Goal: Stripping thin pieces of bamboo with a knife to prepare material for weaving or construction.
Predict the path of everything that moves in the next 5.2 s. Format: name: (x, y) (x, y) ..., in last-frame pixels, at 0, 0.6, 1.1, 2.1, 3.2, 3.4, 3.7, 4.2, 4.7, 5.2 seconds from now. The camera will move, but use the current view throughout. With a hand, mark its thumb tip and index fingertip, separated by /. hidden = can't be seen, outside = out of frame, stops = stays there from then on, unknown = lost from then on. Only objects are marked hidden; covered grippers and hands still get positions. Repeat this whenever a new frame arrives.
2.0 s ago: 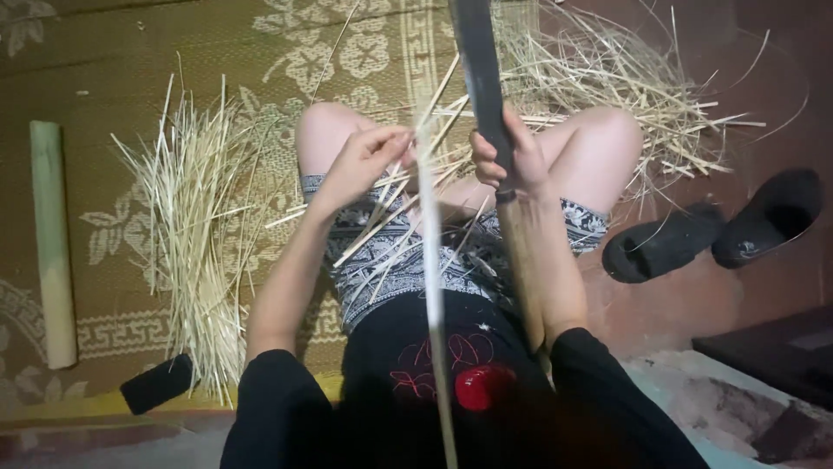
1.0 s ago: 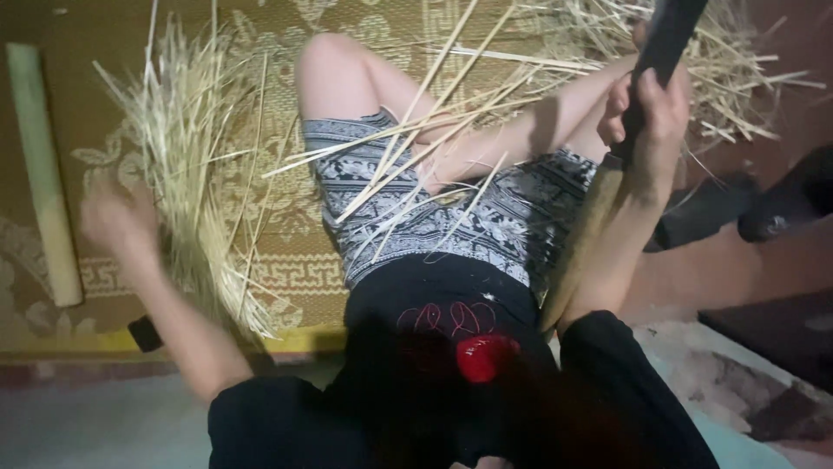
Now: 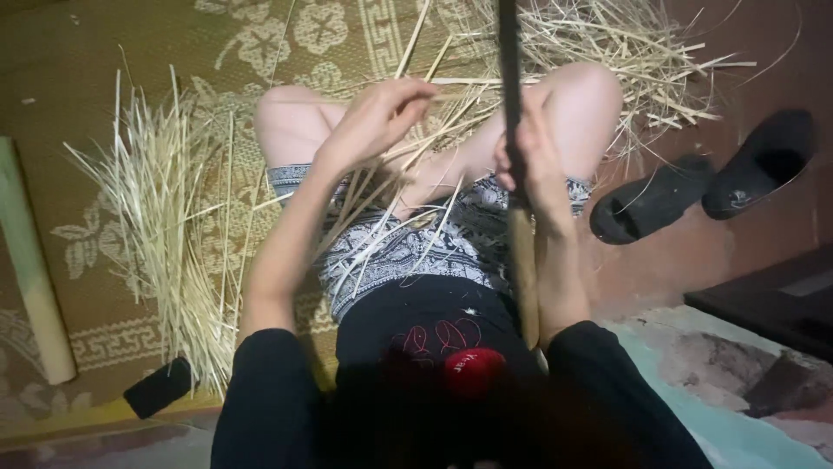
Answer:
long knife with wooden handle: (518, 176) (435, 198) (428, 209) (439, 211) hidden hidden (548, 165) (517, 91) (515, 100) (458, 208)
thin bamboo strip: (423, 94) (327, 146) (325, 145) (336, 173) (296, 268) (273, 287) (363, 344) (342, 307) (299, 273) (294, 174)
thin bamboo shaving: hidden hidden hidden hidden hidden hidden (425, 126) (386, 82) (436, 65) hidden
left hand: (423, 103)/(434, 98) (380, 155)/(378, 154) (385, 161)/(377, 164) (396, 182)/(405, 173) (366, 379)/(372, 403) (344, 412)/(349, 425) (344, 234)/(342, 212) (276, 164)/(274, 151) (228, 168)/(143, 117) (361, 204)/(380, 200)
right hand: (529, 121)/(511, 96) (438, 188)/(412, 148) (433, 206)/(402, 162) (448, 205)/(422, 179) (502, 301)/(424, 289) (539, 191)/(468, 189) (563, 35)/(507, 62) (521, 3)/(503, 16) (517, 14)/(499, 18) (461, 184)/(438, 141)

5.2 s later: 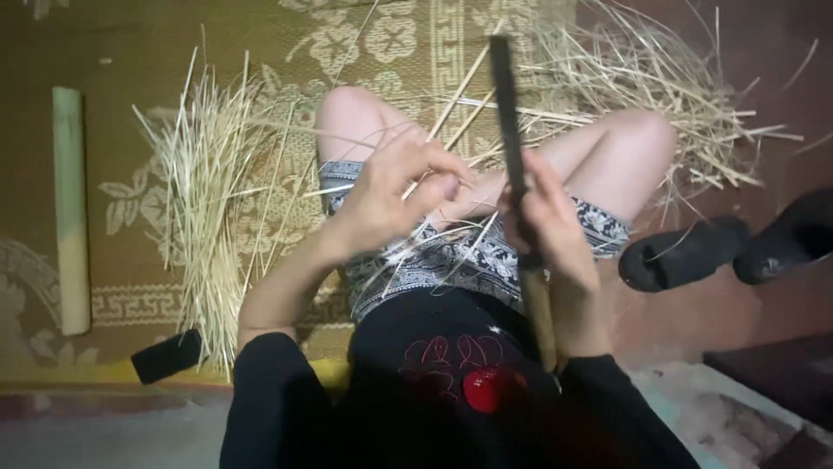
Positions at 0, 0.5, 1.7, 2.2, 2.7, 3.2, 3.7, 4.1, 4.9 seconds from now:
long knife with wooden handle: (523, 215) (489, 224) (487, 239) (546, 420) (557, 428) (512, 137) (585, 90) (627, 105) (566, 171)
thin bamboo strip: (391, 154) (396, 158) (399, 181) (378, 281) (358, 300) (431, 301) (409, 257) (368, 313) (368, 334)
thin split bamboo strip: hidden hidden hidden hidden hidden (461, 115) (479, 53) (472, 22) (230, 182)
left hand: (448, 191)/(461, 192) (447, 179)/(455, 171) (443, 213)/(444, 196) (440, 424)/(456, 421) (445, 437)/(452, 435) (434, 191)/(430, 172) (385, 85)/(383, 82) (273, 49)/(299, 35) (238, 184)/(244, 181)
right hand: (535, 191)/(512, 150) (503, 223)/(464, 176) (506, 219)/(453, 205) (563, 427)/(486, 441) (577, 442)/(494, 442) (481, 93)/(488, 55) (588, 13)/(593, 16) (660, 18)/(646, 34) (598, 95)/(564, 93)

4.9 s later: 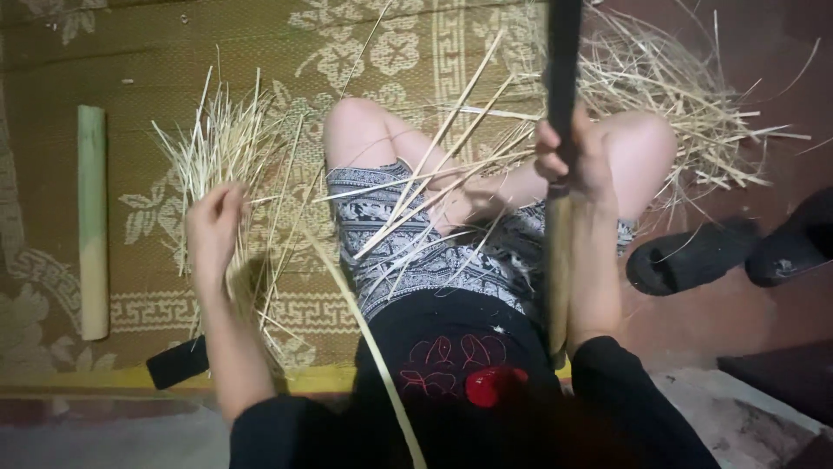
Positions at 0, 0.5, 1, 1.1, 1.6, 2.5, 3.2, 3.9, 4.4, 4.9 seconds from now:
long knife with wooden handle: (560, 176) (554, 182) (555, 216) (550, 221) (513, 230) (475, 237) (475, 240) (484, 246) (493, 325) (480, 339)
thin bamboo strip: (367, 339) (390, 369) (383, 172) (382, 130) (405, 168) (378, 169) (379, 173) (396, 186) (470, 372) (460, 385)
left hand: (242, 190)/(248, 188) (297, 260)/(261, 193) (397, 174)/(375, 136) (397, 166)/(374, 128) (422, 151)/(430, 156) (428, 191)/(433, 186) (431, 200)/(438, 193) (434, 211)/(433, 205) (451, 350)/(460, 351) (457, 383)/(444, 391)
right hand: (589, 102)/(557, 101) (573, 124)/(540, 102) (581, 162)/(541, 140) (570, 169)/(537, 154) (521, 191)/(488, 171) (476, 222)/(445, 187) (480, 226)/(449, 197) (491, 218)/(445, 209) (536, 293)/(488, 323) (524, 350)/(477, 320)

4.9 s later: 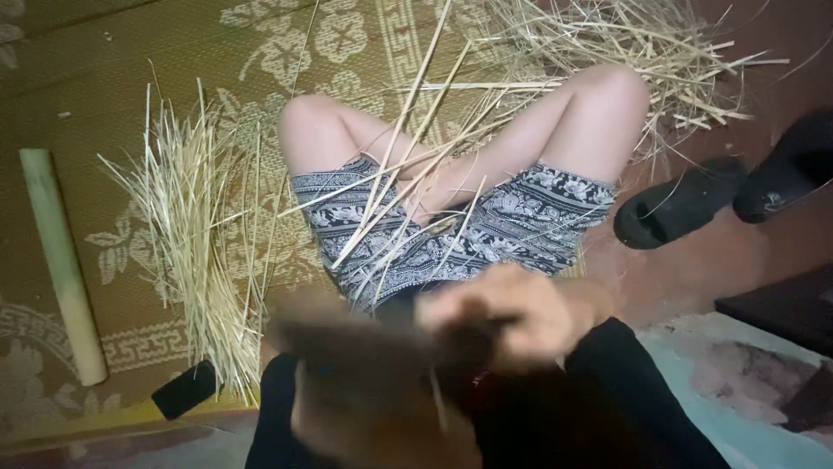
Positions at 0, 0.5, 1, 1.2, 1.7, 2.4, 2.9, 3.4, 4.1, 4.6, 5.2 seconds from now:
long knife with wooden handle: (449, 341) (485, 122) (530, 164) (476, 180) (477, 130) (502, 144) (508, 167) (543, 174) (495, 195) (412, 234) (469, 213)
thin bamboo strip: (436, 391) (426, 257) (421, 270) (426, 275) (413, 265) (435, 249) (191, 229) (181, 241) hidden hidden hidden
thin bamboo strip: hidden hidden hidden hidden hidden hidden hidden hidden (473, 136) (392, 154) (373, 158)
left hand: (423, 398)/(414, 406) (410, 177)/(424, 167) (385, 120)/(382, 110) (404, 123)/(395, 119) (378, 71)/(381, 56) (391, 107)/(408, 102) (152, 212)/(163, 205) (163, 248)/(130, 242) (360, 168)/(364, 166) (425, 139)/(435, 113) (407, 165)/(410, 158)
right hand: (495, 345)/(443, 322) (444, 41)/(448, 5) (543, 97)/(480, 99) (462, 116)/(423, 128) (458, 40)/(436, 54) (501, 59)/(470, 75) (512, 91)/(489, 100) (563, 103)/(523, 92) (490, 131)/(471, 143) (380, 194)/(369, 198) (471, 192)/(442, 155)

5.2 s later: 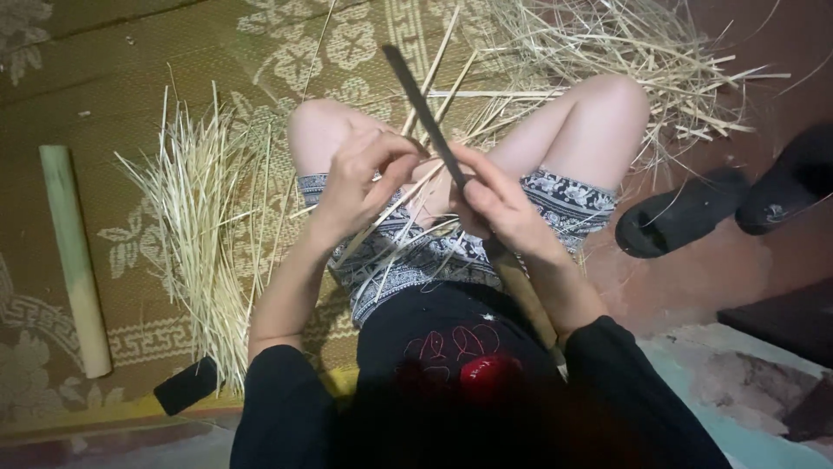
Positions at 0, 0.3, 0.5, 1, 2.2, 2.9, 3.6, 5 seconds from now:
long knife with wooden handle: (471, 206) (468, 221) (465, 225) (465, 222) (515, 425) (533, 140) (666, 77) (435, 218)
thin bamboo strip: (377, 150) (372, 158) (372, 158) (375, 164) (338, 301) (405, 307) (374, 281) (353, 174)
left hand: (410, 157)/(414, 150) (410, 170)/(417, 166) (413, 174)/(418, 166) (421, 174)/(427, 170) (370, 432)/(359, 433) (375, 169)/(376, 150) (297, 68)/(320, 58) (362, 183)/(349, 169)
right hand: (473, 185)/(446, 148) (467, 207)/(433, 168) (465, 212)/(429, 174) (465, 206)/(435, 179) (531, 412)/outside (542, 40)/(514, 52) outside (403, 187)/(391, 160)

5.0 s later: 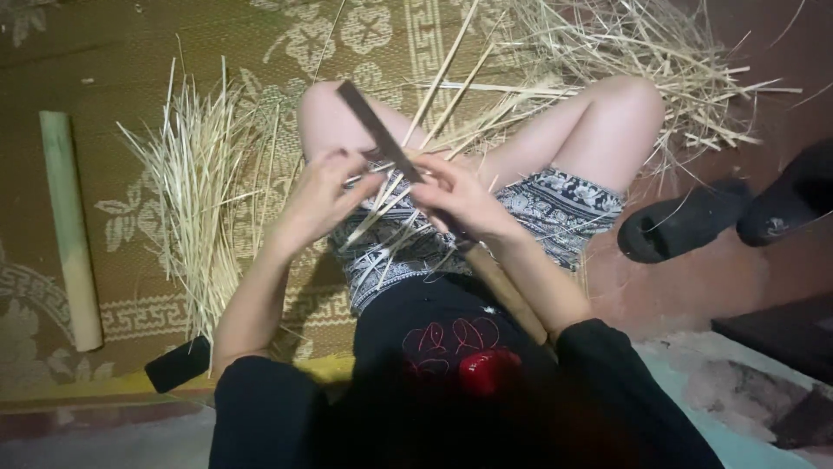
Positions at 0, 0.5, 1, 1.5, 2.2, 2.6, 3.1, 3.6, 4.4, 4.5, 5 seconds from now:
long knife with wooden handle: (445, 219) (581, 185) (565, 198) (553, 197) (536, 222) (511, 218) (510, 205) (486, 215) (486, 215) (488, 215) (496, 234)
thin bamboo strip: (364, 169) (192, 153) hidden hidden hidden hidden hidden hidden hidden hidden hidden
thin bamboo strip: hidden hidden (402, 162) (393, 151) (316, 159) (320, 195) (380, 131) (385, 136) (406, 142) (406, 146) (408, 163)
left hand: (373, 178)/(360, 164) (205, 179)/(165, 157) (442, 143)/(443, 137) (398, 155)/(401, 142) (427, 123)/(430, 105) (442, 147)/(445, 135) (419, 144)/(434, 135) (433, 158)/(440, 151) (450, 172)/(451, 166) (454, 175)/(458, 169) (451, 182)/(442, 184)
right hand: (417, 186)/(404, 158) (591, 107)/(603, 69) (585, 131)/(544, 107) (576, 123)/(545, 122) (527, 159)/(510, 148) (492, 154)/(486, 123) (493, 200)/(502, 131) (489, 207)/(450, 154) (486, 215)/(461, 168) (488, 212)/(469, 170) (496, 213)/(465, 189)

